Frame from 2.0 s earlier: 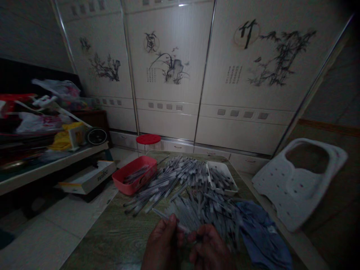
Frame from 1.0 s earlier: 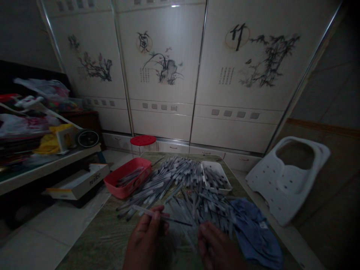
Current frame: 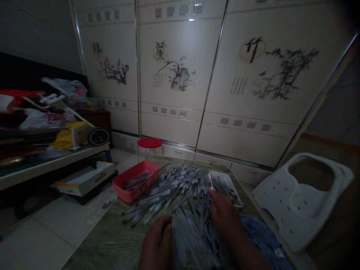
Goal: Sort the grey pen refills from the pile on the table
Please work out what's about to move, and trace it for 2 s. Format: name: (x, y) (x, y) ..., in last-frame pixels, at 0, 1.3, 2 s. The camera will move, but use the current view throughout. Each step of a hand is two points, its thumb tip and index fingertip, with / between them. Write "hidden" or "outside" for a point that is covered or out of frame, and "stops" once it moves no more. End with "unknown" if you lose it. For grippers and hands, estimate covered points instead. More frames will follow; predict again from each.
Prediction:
left hand: (171, 225)/(173, 219) (164, 221)/(164, 219) (170, 242)/(175, 229)
right hand: (215, 203)/(209, 192) (177, 208)/(177, 200) (176, 205)/(176, 197)

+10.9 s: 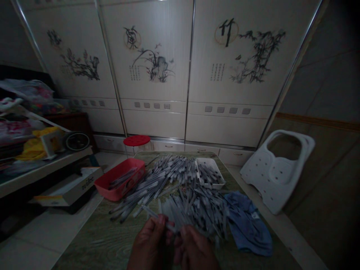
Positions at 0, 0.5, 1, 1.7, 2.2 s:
translucent grey pen barrel: (161, 220) (159, 219) (159, 220) (152, 216) (150, 207)
left hand: (167, 216)/(168, 224) (166, 216)/(167, 225) (164, 215)/(169, 225) (160, 214)/(162, 217) (158, 207)/(157, 212)
right hand: (184, 225)/(175, 245) (179, 230)/(177, 240) (182, 223)/(173, 243) (176, 228)/(177, 242) (208, 208)/(208, 203)

